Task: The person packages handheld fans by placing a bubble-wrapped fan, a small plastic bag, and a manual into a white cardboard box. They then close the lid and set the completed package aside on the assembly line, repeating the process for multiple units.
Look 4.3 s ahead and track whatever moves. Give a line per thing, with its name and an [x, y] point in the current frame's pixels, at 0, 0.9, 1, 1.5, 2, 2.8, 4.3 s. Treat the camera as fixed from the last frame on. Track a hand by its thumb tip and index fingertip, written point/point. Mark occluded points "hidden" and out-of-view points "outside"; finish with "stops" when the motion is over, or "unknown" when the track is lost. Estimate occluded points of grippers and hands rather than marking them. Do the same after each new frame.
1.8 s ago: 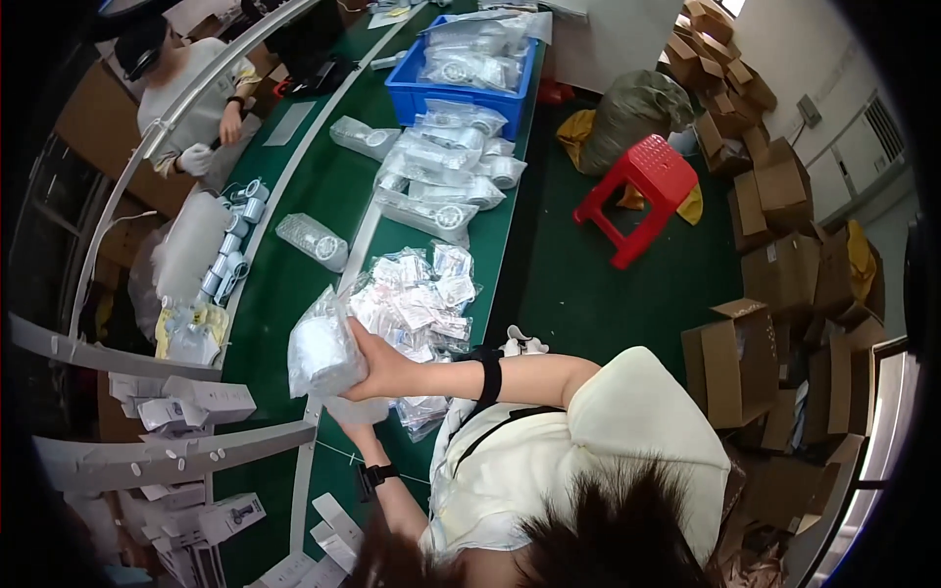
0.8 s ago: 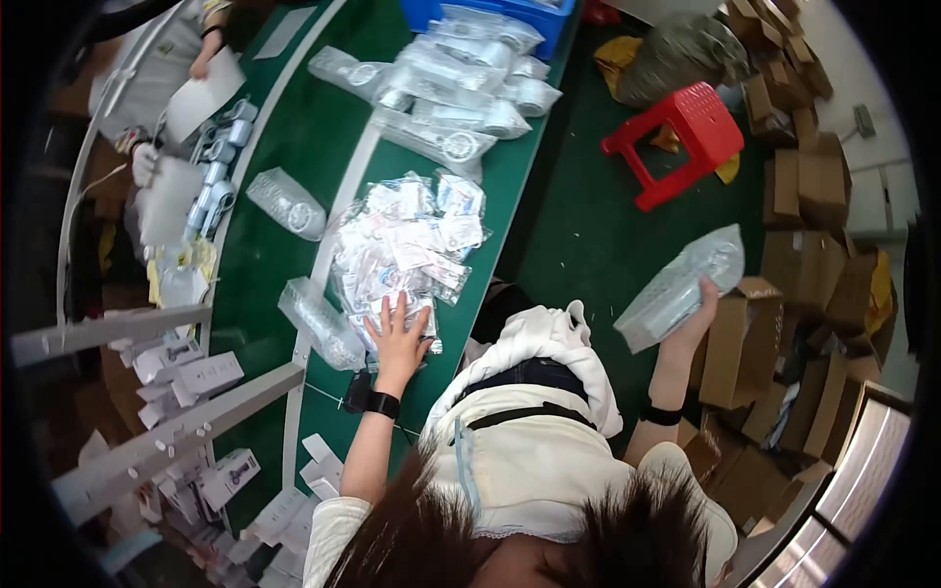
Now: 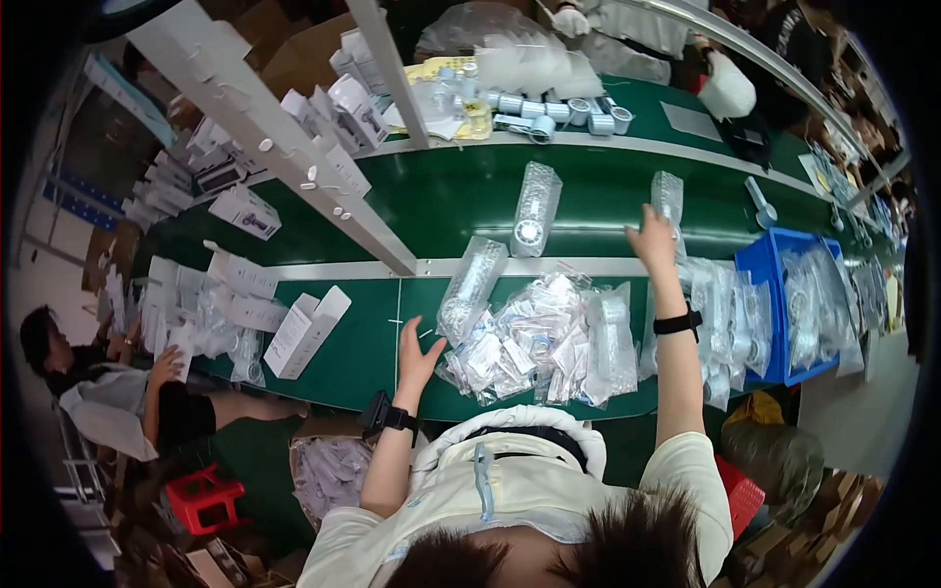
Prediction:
bubble-wrapped handheld fan: [535, 209] [535, 209] [535, 209] [535, 209] [497, 212] [464, 307] hidden
bubble-wrapped handheld fan: [668, 206] [536, 246] [457, 241] stops
white cardboard box: [316, 332] [321, 318] [324, 319] [385, 329] [440, 329] [423, 335] [392, 335]
left hand: [446, 341]/[422, 317] [325, 337]/[295, 306] [321, 346]/[292, 307] [408, 372]/[366, 314] [460, 374]/[429, 326] [454, 364]/[413, 333] [399, 341]/[394, 337]
right hand: [629, 237]/[649, 213] [578, 272]/[582, 238] [509, 308]/[507, 270] [420, 343]/[433, 281] [481, 195]/[509, 164] [440, 327]/[456, 287] [415, 352]/[398, 348]

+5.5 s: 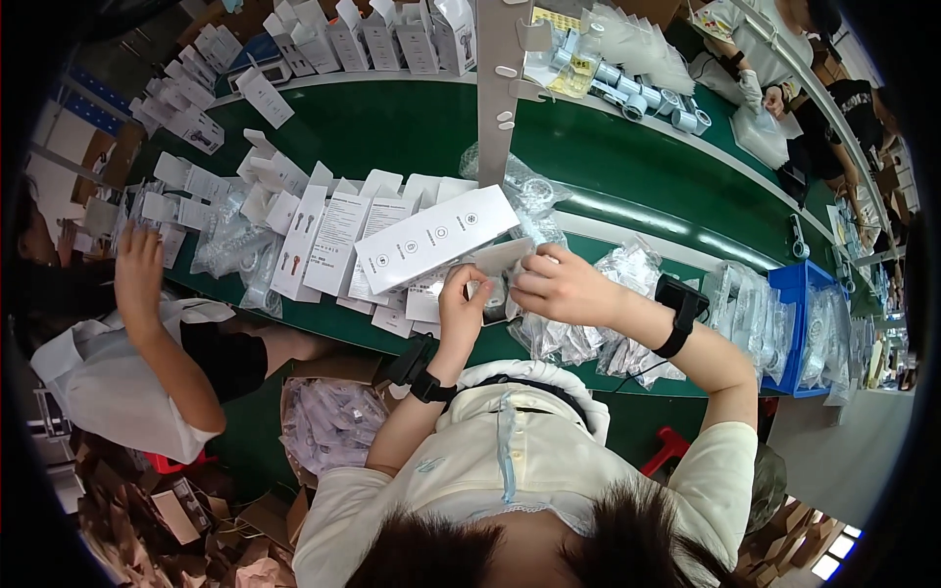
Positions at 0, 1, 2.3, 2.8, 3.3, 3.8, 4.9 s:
bubble-wrapped handheld fan: [541, 228] [541, 228] [698, 224] [700, 217] [617, 240] [625, 232] [631, 131]
bubble-wrapped handheld fan: hidden [647, 153] [607, 88] [607, 88] [607, 88] hidden hidden
white cardboard box: [493, 279] [642, 153] [603, 103] stops
white cardboard box: [437, 238] [439, 244] [563, 244] [575, 233] [587, 241] [603, 235] [617, 137]
small plastic bag with manual: hidden hidden hidden hidden hidden [593, 292] [603, 145]
left hand: [487, 285]/[484, 285] [476, 259]/[474, 200] [561, 291]/[550, 250] [544, 256]/[545, 227] [553, 272]/[541, 252] [558, 266]/[554, 241] [455, 276]/[427, 222]
right hand: [532, 310]/[517, 297] [613, 195]/[652, 166] [684, 242]/[703, 219] [663, 224]/[681, 213] [573, 271]/[576, 242] [575, 335]/[577, 314] [582, 168]/[625, 135]

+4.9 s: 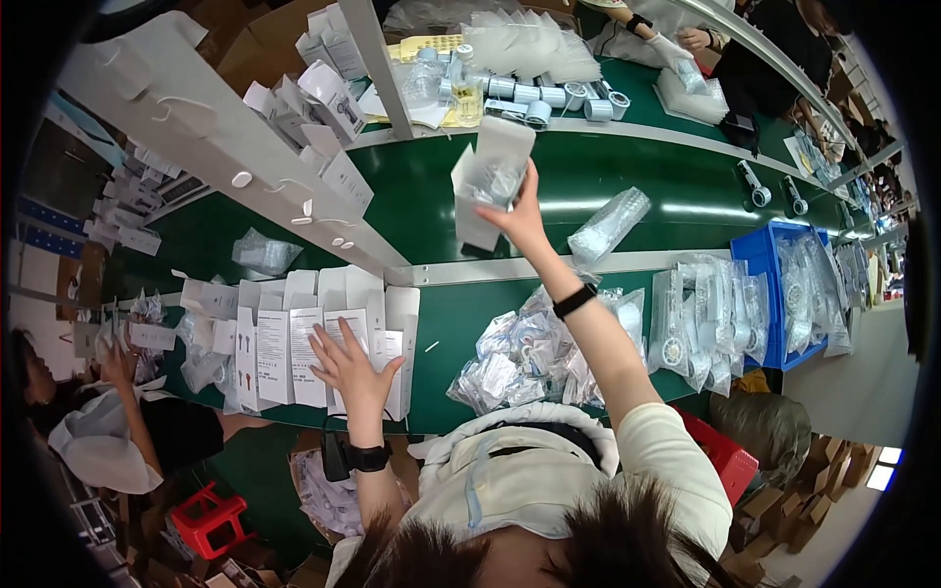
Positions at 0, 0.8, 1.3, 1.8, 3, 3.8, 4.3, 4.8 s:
bubble-wrapped handheld fan: [629, 323] [629, 323] [620, 326] [531, 313] [447, 326] [445, 325] [443, 325] [508, 199]
white cardboard box: [488, 188] [198, 246] stops
white cardboard box: [348, 353] [497, 338] [466, 295] [463, 298] [444, 330] [436, 318] [436, 321] [509, 206]
small plastic bag with manual: hidden hidden hidden hidden [588, 289] [442, 337] [447, 335] hidden
left hand: [383, 357]/[337, 321] [501, 379]/[453, 309] [473, 338]/[439, 291] [485, 329]/[444, 309] [438, 341]/[433, 338] [435, 326]/[430, 323] [434, 327]/[430, 325] [358, 338]/[305, 306]
right hand: [477, 218]/[521, 160] [517, 330]/[507, 299] [612, 367]/[637, 347] [563, 324]/[564, 290] [605, 302]/[610, 292] [456, 353]/[453, 347] [468, 375]/[461, 357] [504, 241]/[531, 189]

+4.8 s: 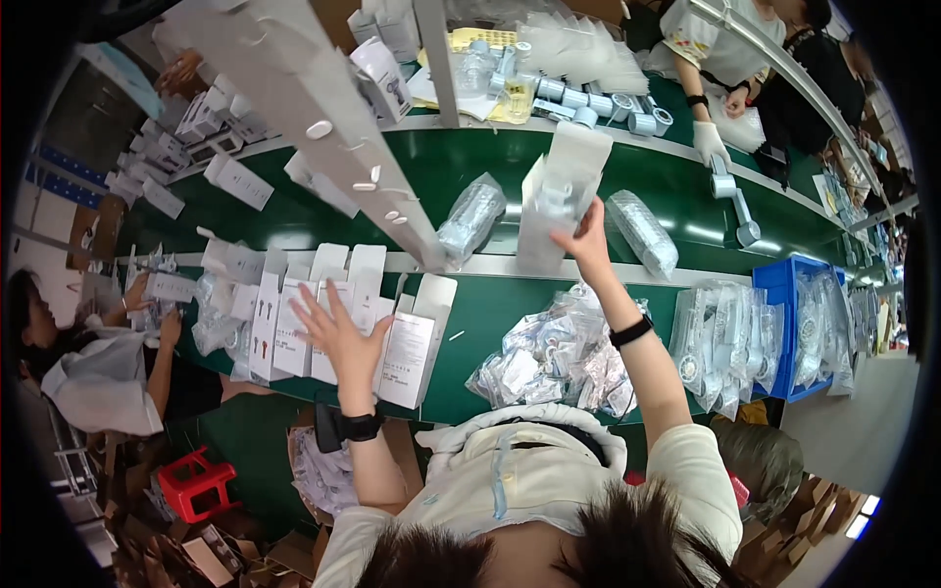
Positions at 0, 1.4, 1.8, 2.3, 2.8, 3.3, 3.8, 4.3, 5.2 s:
bubble-wrapped handheld fan: [688, 335] [688, 314] [707, 304] [502, 283] [503, 312] [499, 312] [495, 312] [613, 179] [539, 161]
white cardboard box: [556, 206] [435, 164] stops
white cardboard box: [362, 294] [513, 284] [520, 288] [487, 273] [491, 308] [488, 293] [497, 308] [609, 185] [534, 171]
white cardboard box: hidden hidden hidden hidden hidden hidden [439, 327] [463, 334] [558, 346]
small plastic bag with manual: hidden hidden hidden hidden [608, 293] [486, 317] [499, 324] hidden hidden
left hand: [386, 317]/[338, 277] [514, 325]/[503, 280] [525, 324]/[497, 290] [509, 314]/[465, 295] [502, 336]/[481, 311] [485, 310]/[481, 303] [446, 318]/[425, 289] [465, 365]/[440, 316] [567, 373]/[539, 282]
right hand: [548, 239]/[578, 192] [672, 330]/[690, 319] [693, 308]/[734, 286] [522, 316]/[531, 290] [626, 312]/[635, 305] [497, 335]/[489, 322] [518, 346]/[525, 300] [593, 207]/[635, 179] [686, 294]/[696, 284]

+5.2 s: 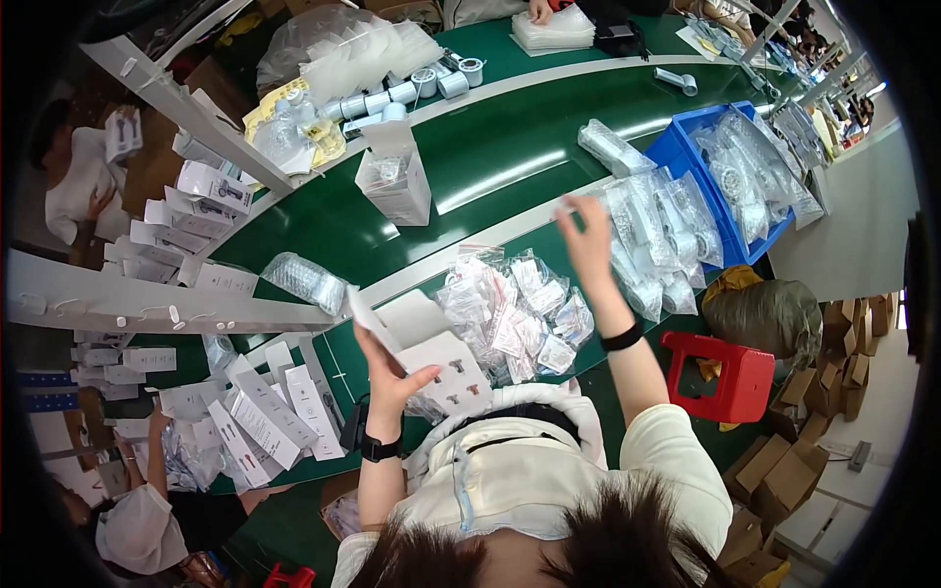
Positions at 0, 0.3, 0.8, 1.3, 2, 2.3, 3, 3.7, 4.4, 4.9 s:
bubble-wrapped handheld fan: [625, 198] [634, 205] [482, 254] [362, 304] [371, 338] [366, 332] [382, 322] [326, 204] stops
bubble-wrapped handheld fan: hidden hidden [628, 276] [628, 276] [628, 276] [628, 276] [628, 276] [628, 276] [560, 251] [385, 302]
white cardboard box: [426, 353] [393, 331] [374, 325] [395, 330] [375, 340] [370, 331] [390, 318] [336, 208] stops
white cardboard box: hidden [315, 396] [315, 396] [315, 396] [315, 396] [315, 396] [315, 396] [370, 405] [362, 338] [363, 339]
small plastic bag with manual: hidden hidden hidden hidden [477, 264] [368, 358] [391, 329] hidden hidden hidden
left hand: [444, 375]/[382, 304] [400, 349]/[333, 313] [405, 350]/[363, 320] [411, 350]/[374, 338] [367, 366]/[352, 358] [350, 352]/[344, 350] [345, 350]/[330, 341] [361, 378]/[340, 366] [393, 364]/[350, 342] [408, 366]/[358, 354]
right hand: [557, 226]/[566, 210] [636, 214]/[657, 192] [506, 228]/[528, 187] [361, 307]/[353, 281] [485, 255]/[486, 247] [394, 325]/[390, 324] [395, 356]/[375, 284] [470, 222]/[478, 186] [557, 253]/[571, 210] [387, 291]/[406, 257]

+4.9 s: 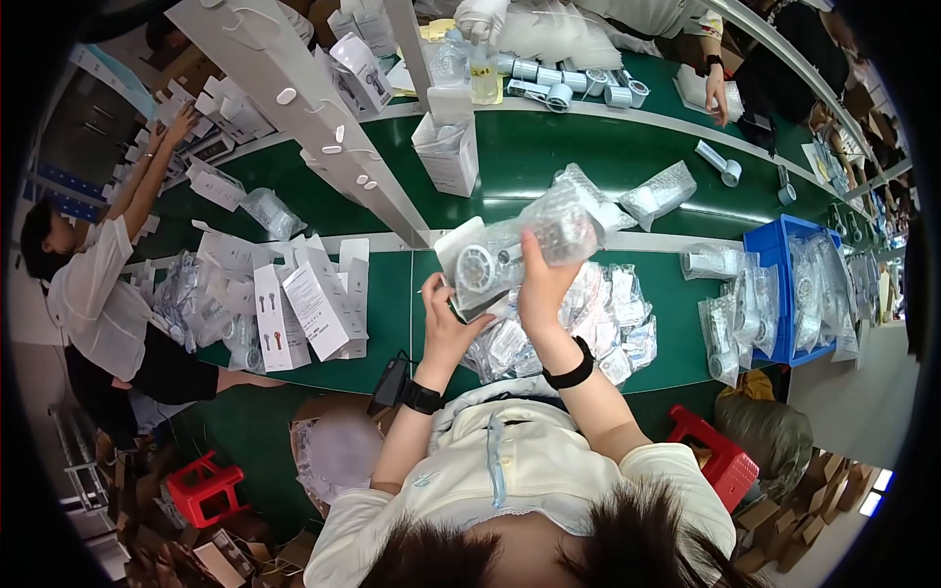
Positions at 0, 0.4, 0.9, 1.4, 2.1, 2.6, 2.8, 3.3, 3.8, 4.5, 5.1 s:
bubble-wrapped handheld fan: [529, 243] [468, 279] [441, 275] [450, 278] hidden hidden hidden hidden [408, 285] [358, 248] [358, 248]
bubble-wrapped handheld fan: [657, 194] [657, 194] [657, 194] [657, 194] [657, 194] [657, 194] [657, 194] [657, 194] [657, 194] [657, 194] [465, 192]
white cardboard box: [468, 272] [472, 279] [445, 273] [450, 276] [451, 270] [442, 266] [436, 273] [439, 278] [406, 283] [360, 253] [360, 253]
white cardboard box: hidden [315, 310] [315, 310] [315, 310] [315, 310] [315, 310] [315, 310] [315, 310] [315, 310] [305, 318] [401, 352]
small plastic bag with manual: hidden hidden [544, 279] [543, 283] [456, 282] [450, 284] [447, 286] [451, 286] [428, 297] hidden hidden
left hand: [491, 317]/[455, 284] [481, 311]/[443, 288] [444, 295]/[437, 292] [440, 282]/[433, 281] [442, 279]/[435, 276] [436, 276]/[431, 272] [438, 277]/[433, 274] [429, 282]/[425, 282] [389, 312]/[378, 297] [348, 338]/[299, 315] [433, 401]/[394, 395]
right hand: [531, 234]/[556, 215] [532, 275]/[532, 248] [556, 284]/[562, 277] [550, 280]/[547, 268] [478, 298]/[461, 293] [461, 304]/[442, 300] [469, 311]/[453, 300] [479, 328]/[452, 297] [431, 327]/[433, 256] [421, 280]/[416, 229] [507, 208]/[500, 179]

